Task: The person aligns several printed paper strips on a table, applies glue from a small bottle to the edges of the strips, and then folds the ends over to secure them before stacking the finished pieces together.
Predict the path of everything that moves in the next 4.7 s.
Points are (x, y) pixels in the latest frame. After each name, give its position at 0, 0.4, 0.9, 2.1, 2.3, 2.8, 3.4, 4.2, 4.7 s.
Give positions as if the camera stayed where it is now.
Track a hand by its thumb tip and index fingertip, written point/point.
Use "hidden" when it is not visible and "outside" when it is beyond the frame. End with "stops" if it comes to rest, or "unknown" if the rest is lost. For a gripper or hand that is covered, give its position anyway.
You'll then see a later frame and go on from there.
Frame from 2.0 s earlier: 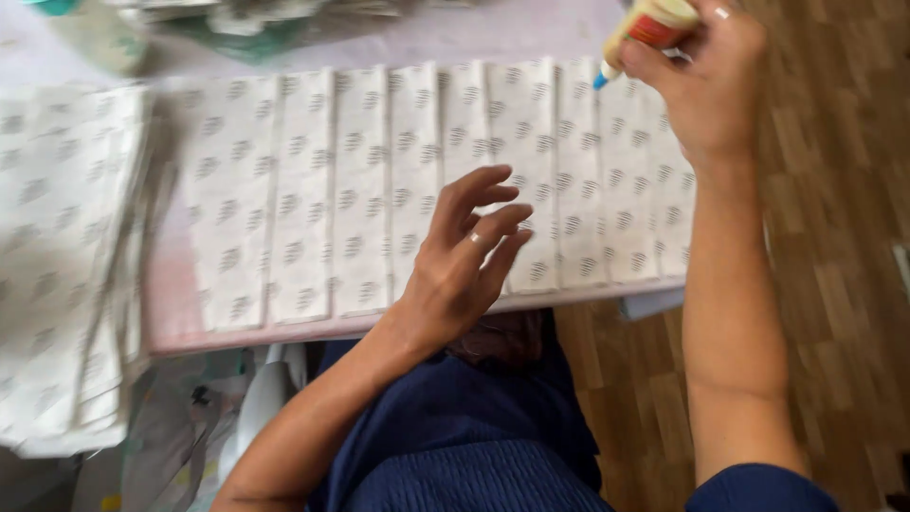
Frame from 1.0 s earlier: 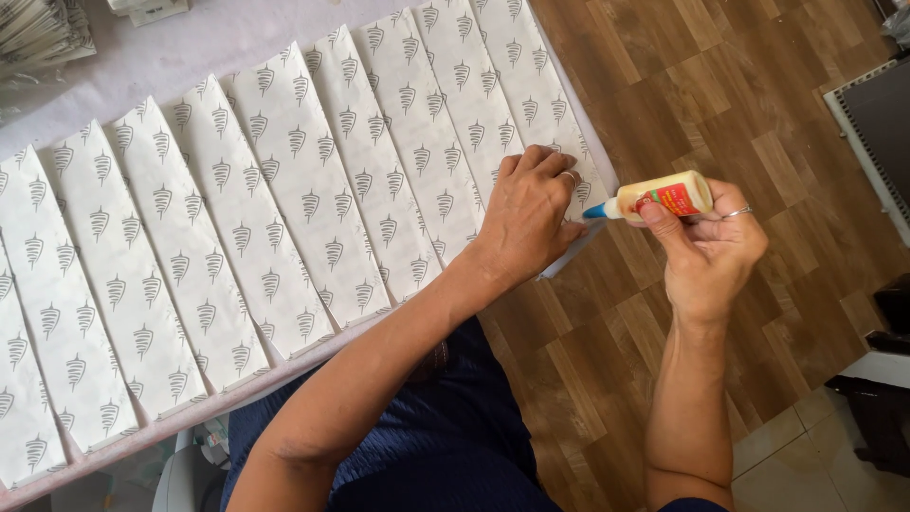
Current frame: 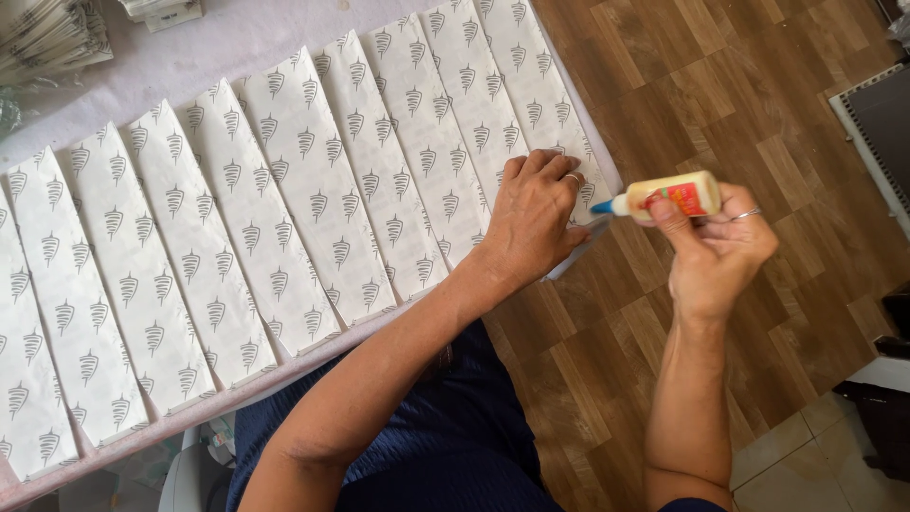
small glue bottle with blue tip: (667, 198) (690, 199) (687, 194) (620, 217) (583, 228) (604, 223) (640, 219) (551, 243) (528, 245)
left hand: (587, 237)/(574, 187) (582, 215)/(577, 189) (554, 194)/(577, 184) (534, 263)/(516, 232) (530, 263)/(524, 217) (534, 228)/(527, 218) (477, 219)/(494, 215) (473, 280)/(463, 247) (447, 247)/(462, 245)
right hand: (654, 197)/(686, 193) (684, 198)/(711, 200) (685, 192)/(708, 204) (613, 220)/(641, 211) (577, 237)/(606, 221) (598, 225)/(626, 218) (637, 223)/(656, 229) (535, 252)/(564, 233) (528, 253)/(554, 236)

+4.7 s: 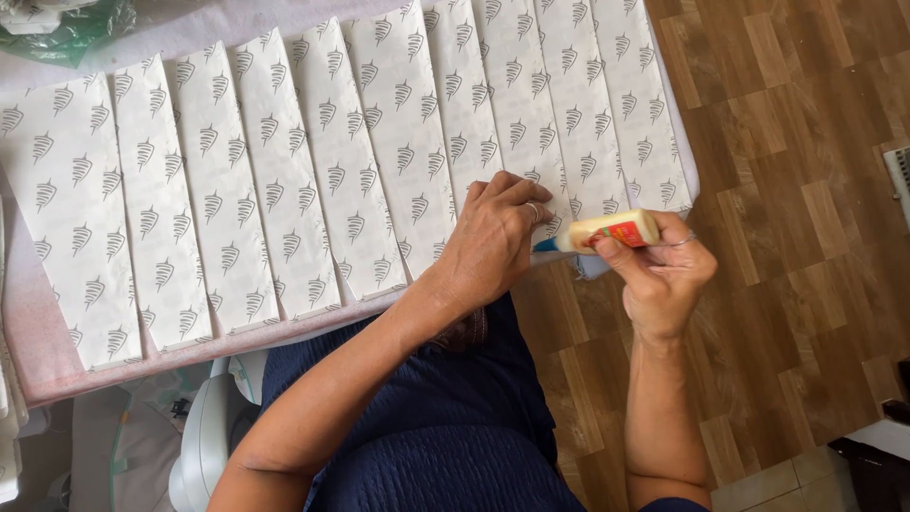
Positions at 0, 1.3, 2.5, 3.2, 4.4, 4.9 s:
small glue bottle with blue tip: (607, 233) (588, 239) (489, 253) (499, 253) (418, 267) (426, 266)
left hand: (533, 220)/(546, 220) (487, 265)/(481, 243) (430, 295)/(425, 258) (415, 263)/(424, 261) (372, 310)/(355, 278) (350, 283)/(354, 275)
right hand: (606, 240)/(635, 228) (585, 249)/(612, 233) (487, 262)/(509, 246) (497, 265)/(521, 247) (418, 277)/(437, 259) (424, 276)/(445, 256)

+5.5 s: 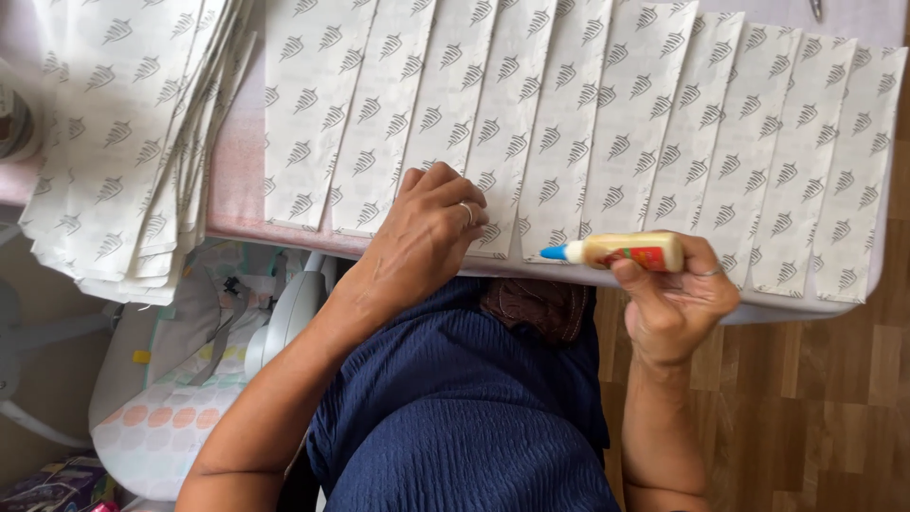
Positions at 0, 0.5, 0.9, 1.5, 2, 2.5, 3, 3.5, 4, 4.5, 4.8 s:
small glue bottle with blue tip: (626, 252) (520, 240) (566, 247) (583, 250) (489, 230) (500, 229) (447, 226) (472, 221) (360, 211) (399, 218) (374, 216)
left hand: (483, 227)/(481, 225) (469, 270)/(475, 233) (477, 252)/(476, 231) (464, 227)/(476, 231) (411, 252)/(415, 223) (412, 244)/(413, 223) (390, 218)/(411, 224) (351, 220)/(347, 217) (337, 257)/(343, 220) (344, 239)/(347, 218) (311, 218)/(341, 222)
right hand: (621, 262)/(654, 250) (514, 248)/(539, 234) (555, 256)/(583, 240) (580, 260)/(609, 245) (481, 240)/(506, 225) (485, 243)/(510, 224) (447, 236)/(467, 216) (471, 230)/(499, 213) (367, 219)/(382, 202) (399, 227)/(414, 206) (375, 225)/(393, 204)

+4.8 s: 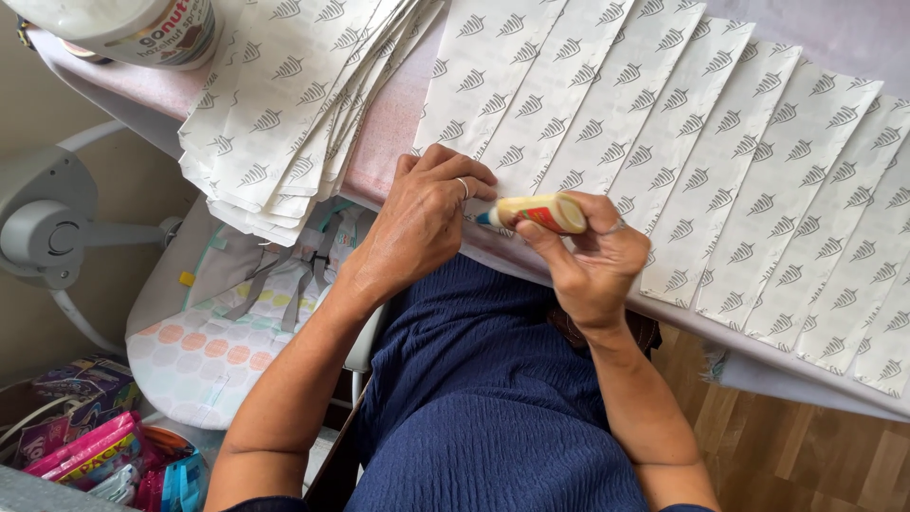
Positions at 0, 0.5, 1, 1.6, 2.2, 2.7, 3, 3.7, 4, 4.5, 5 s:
small glue bottle with blue tip: (537, 215) (526, 204) (441, 172) (471, 186) (718, 174) outside (897, 28) stops
left hand: (460, 200)/(489, 210) (426, 187)/(433, 178) (387, 212)/(427, 174) (405, 195)/(431, 173) (407, 163)/(440, 156) (563, 173)/(557, 169) (806, 275)/(752, 276) outside outside outside outside
right hand: (522, 222)/(548, 207) (511, 211)/(539, 195) (437, 180)/(460, 166) (450, 193)/(476, 178) (724, 170)/(754, 141) (856, 12)/(856, 6) outside outside outside outside outside

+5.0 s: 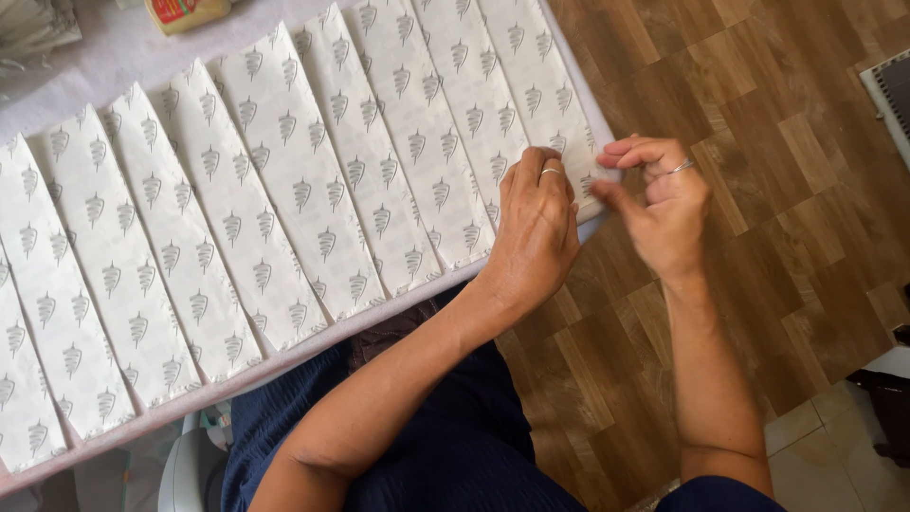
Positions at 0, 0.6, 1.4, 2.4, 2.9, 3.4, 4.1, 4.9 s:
left hand: (572, 210)/(567, 206) (573, 209)/(568, 186) (521, 243)/(514, 230) (517, 232)/(511, 233) (535, 230)/(515, 209) (507, 241)/(512, 222) (459, 272)/(453, 270) (454, 263)/(448, 259)
right hand: (591, 181)/(620, 166) (605, 173)/(619, 166) (535, 231)/(530, 215) (526, 216)/(546, 204) (539, 208)/(547, 206) (537, 206)/(538, 205) (483, 257)/(477, 249) (454, 246)/(484, 234)

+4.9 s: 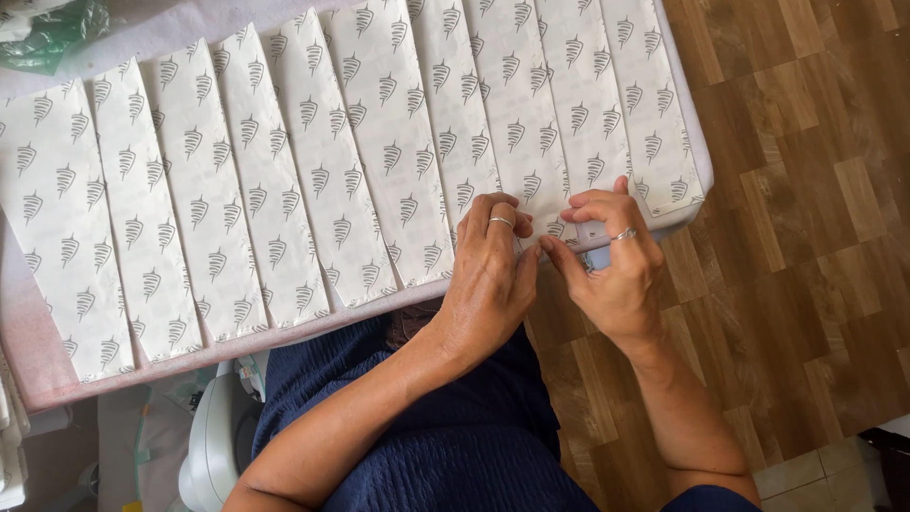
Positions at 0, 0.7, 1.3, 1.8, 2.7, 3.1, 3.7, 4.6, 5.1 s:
white printed paper strip: (462, 128) (462, 128) (462, 128) (467, 135) (467, 140) (466, 141) (463, 139) (438, 144) (438, 144)
left hand: (529, 248)/(526, 243) (526, 247)/(527, 234) (479, 276)/(477, 257) (463, 283)/(460, 281) (459, 273)/(455, 256) (476, 267)/(457, 241) (486, 257)/(467, 229) (411, 295)/(403, 281) (408, 288)/(398, 291)
right hand: (541, 231)/(576, 223) (563, 221)/(574, 227) (510, 255)/(505, 239) (500, 265)/(497, 261) (490, 245)/(496, 235) (490, 243)/(492, 238) (489, 239)/(493, 232) (432, 284)/(426, 267) (434, 278)/(437, 277)

